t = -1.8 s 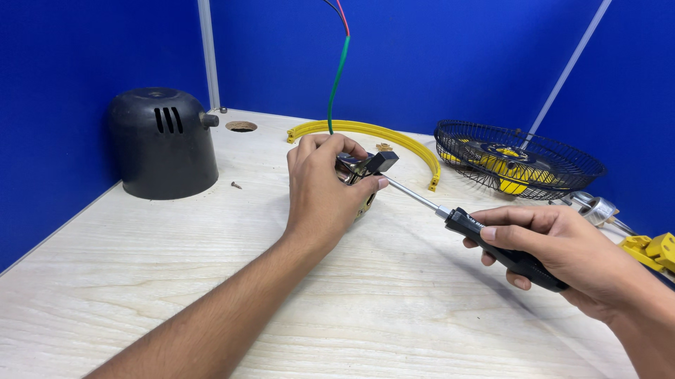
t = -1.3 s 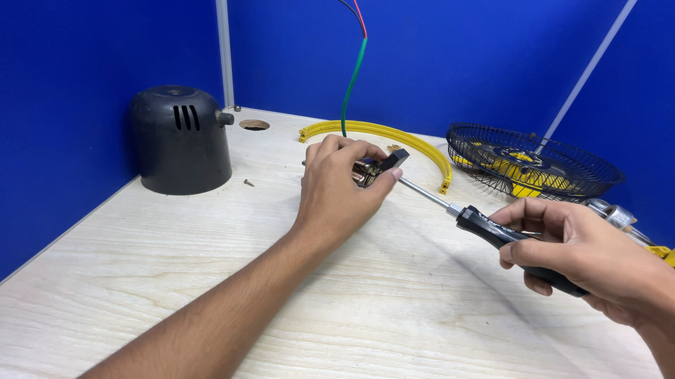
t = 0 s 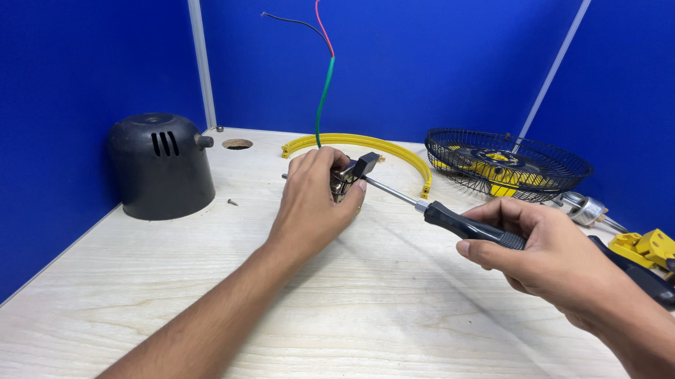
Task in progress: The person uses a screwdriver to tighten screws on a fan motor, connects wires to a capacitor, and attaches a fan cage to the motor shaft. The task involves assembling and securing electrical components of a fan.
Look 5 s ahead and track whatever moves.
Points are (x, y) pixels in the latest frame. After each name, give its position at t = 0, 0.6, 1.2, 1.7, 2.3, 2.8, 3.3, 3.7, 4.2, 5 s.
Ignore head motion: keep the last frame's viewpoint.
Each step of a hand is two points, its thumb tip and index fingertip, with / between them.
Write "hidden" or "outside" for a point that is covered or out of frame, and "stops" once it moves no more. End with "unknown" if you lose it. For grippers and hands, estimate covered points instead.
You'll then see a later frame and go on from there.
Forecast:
black-handled screwdriver with white lettering: (454, 222) (462, 229) (463, 228) (455, 225) (446, 179) (450, 185) stops
left hand: (359, 187)/(345, 172) (350, 205)/(348, 176) (350, 201)/(346, 174) (371, 168)/(353, 167) (345, 166)/(337, 170) stops
right hand: (462, 254)/(470, 229) (482, 229)/(475, 250) (479, 217)/(477, 248) (461, 232)/(468, 235) (470, 175)/(475, 170) (499, 176)/(495, 176) (484, 201)/(500, 175) (489, 188)/(505, 172) (505, 177)/(508, 192) (505, 176)/(497, 204)

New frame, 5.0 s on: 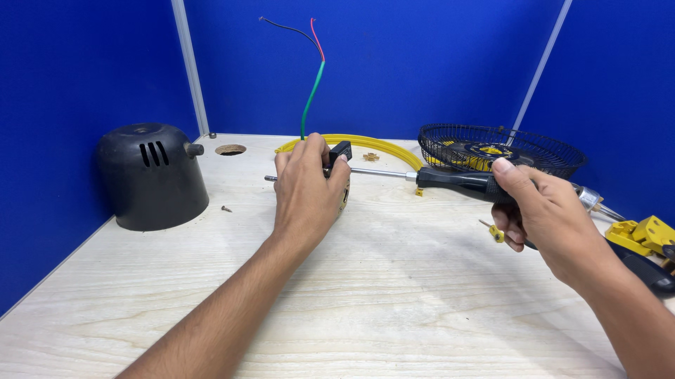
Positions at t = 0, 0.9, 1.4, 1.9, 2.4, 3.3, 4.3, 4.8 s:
left hand: (342, 161)/(333, 168) (345, 162)/(335, 166) (340, 158)/(330, 169) (341, 158)/(328, 175) (340, 159)/(329, 174) (344, 177)/(331, 172) (342, 167)/(330, 174) (343, 166)/(331, 173)
right hand: (501, 168)/(495, 197) (499, 172)/(498, 199) (498, 168)/(491, 172) (505, 172)/(502, 185) (506, 171)/(495, 200) (499, 160)/(498, 208) (495, 173)/(492, 192) (487, 176)/(493, 192)

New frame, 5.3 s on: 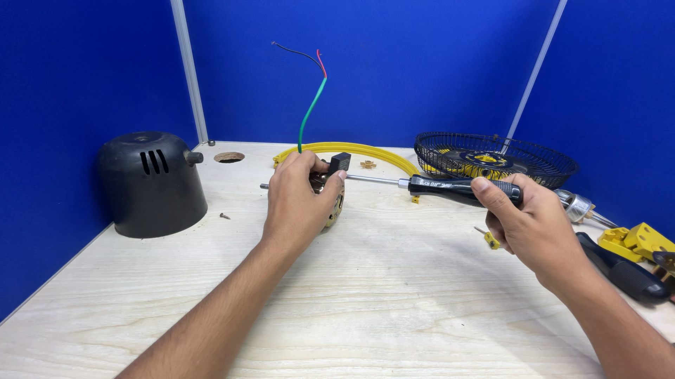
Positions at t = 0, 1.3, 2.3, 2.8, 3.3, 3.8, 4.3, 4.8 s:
black-handled screwdriver with white lettering: (433, 187) (420, 223) hidden hidden hidden (431, 223) stops
metal fan motor with wires and capacitor: (324, 197) (320, 192) (310, 185) (310, 187) (320, 179) (335, 187) (342, 202) (345, 205)
left hand: (340, 177)/(327, 181) (335, 194)/(321, 169) (336, 208)/(288, 186) (334, 210)/(290, 188) (337, 210)/(295, 168) (332, 220)/(336, 169) (354, 248)/(342, 179) (364, 249)/(312, 162)
right hand: (479, 183)/(484, 207) (430, 243)/(449, 228) (342, 170)/(342, 148) (354, 179)/(352, 159) (336, 204)/(340, 183) (334, 208)/(339, 203) (344, 223)/(343, 206) (352, 235)/(363, 194)

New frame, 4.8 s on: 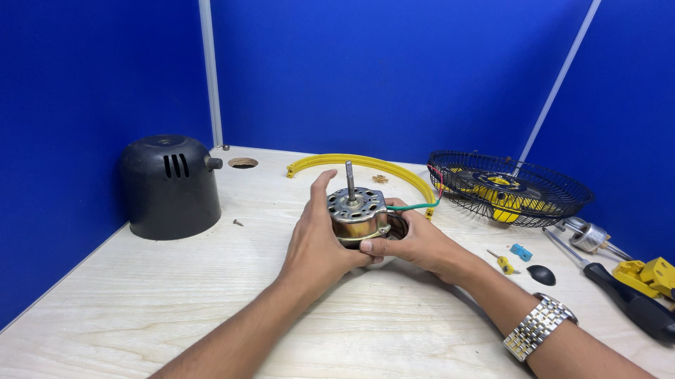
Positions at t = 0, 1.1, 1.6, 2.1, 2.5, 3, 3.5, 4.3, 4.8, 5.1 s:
metal fan motor with wires and capacitor: (359, 219) (360, 219) (363, 222) (365, 222) (365, 222) (369, 224) (375, 231) (383, 231) (391, 231) (393, 233)
left hand: (377, 264)/(330, 174) (382, 260)/(329, 190) (390, 255)/(337, 189) (384, 259)/(346, 197) (394, 258)/(342, 189) (404, 257)/(336, 198) (390, 279)/(364, 204) (400, 276)/(359, 208) (418, 258)/(364, 203) (418, 262)/(366, 206)
right hand: (365, 248)/(376, 208) (388, 255)/(384, 226) (395, 244)/(383, 224) (402, 240)/(389, 228) (401, 241)/(384, 226) (391, 202)/(374, 215) (396, 197)/(381, 213) (426, 183)/(430, 174) (475, 199)/(495, 186) (490, 202)/(501, 203)

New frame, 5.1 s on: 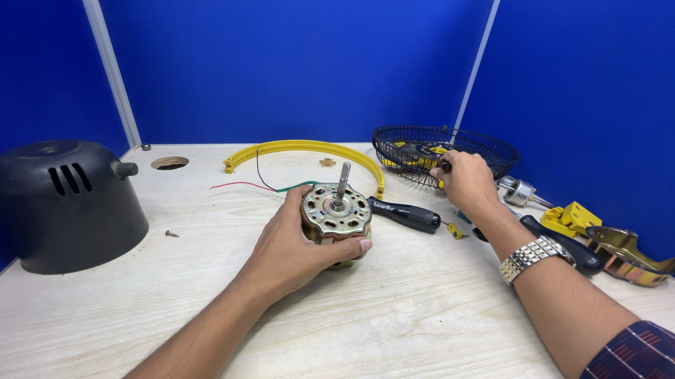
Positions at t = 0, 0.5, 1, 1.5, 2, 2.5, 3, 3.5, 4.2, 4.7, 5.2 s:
metal fan motor with wires and capacitor: (337, 221) (335, 223) (326, 243) (317, 213) (311, 199) (300, 214) stops
black wire rear fan cage with side pegs: (443, 152) (425, 112) (356, 97) (312, 130) (313, 169) (306, 187) (296, 188) (299, 191) (308, 194) stops
left hand: (367, 247)/(310, 195) (370, 251)/(307, 196) (274, 233)/(250, 144) (343, 248)/(309, 190) (341, 225)/(293, 174) (275, 244)/(258, 196) (210, 154)/(245, 163) (203, 181)/(242, 174) (202, 168)/(242, 178) (200, 171)/(238, 188) (207, 175)/(244, 194)
right hand: (433, 172)/(444, 171) (439, 152)/(443, 148) (426, 178)/(429, 174) (418, 212)/(416, 207) (407, 242)/(403, 235) (400, 259)/(388, 252) (392, 252)/(383, 240) (422, 163)/(419, 145) (392, 171)/(379, 166) (382, 163)/(367, 159) (380, 162)/(366, 159)

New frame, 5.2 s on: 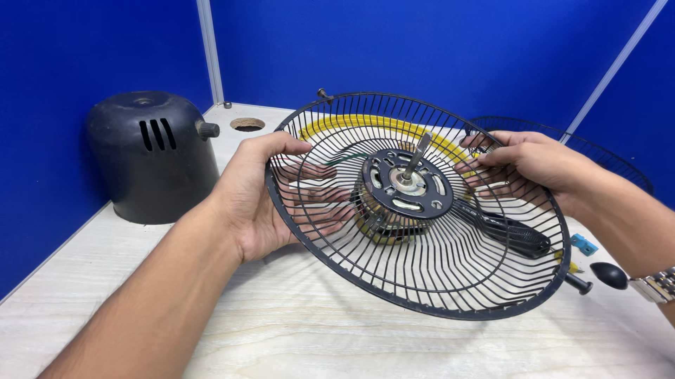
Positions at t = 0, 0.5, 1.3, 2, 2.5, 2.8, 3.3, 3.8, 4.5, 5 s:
left hand: (303, 143)/(336, 171) (310, 154)/(340, 172) (293, 149)/(309, 173) (293, 159)/(299, 170) (314, 159)/(291, 101) (389, 210)/(395, 145) (397, 217)/(397, 157) (409, 224)/(402, 157) (409, 223)/(397, 159) (408, 225)/(397, 160)
right hand: (486, 156)/(466, 151) (480, 153)/(462, 149) (485, 153)/(468, 151) (479, 153)/(462, 145) (475, 153)/(462, 143) (479, 156)/(463, 143) (482, 157)/(467, 147) (496, 129)/(486, 143) (578, 254)/(577, 249) (630, 230)/(626, 220)

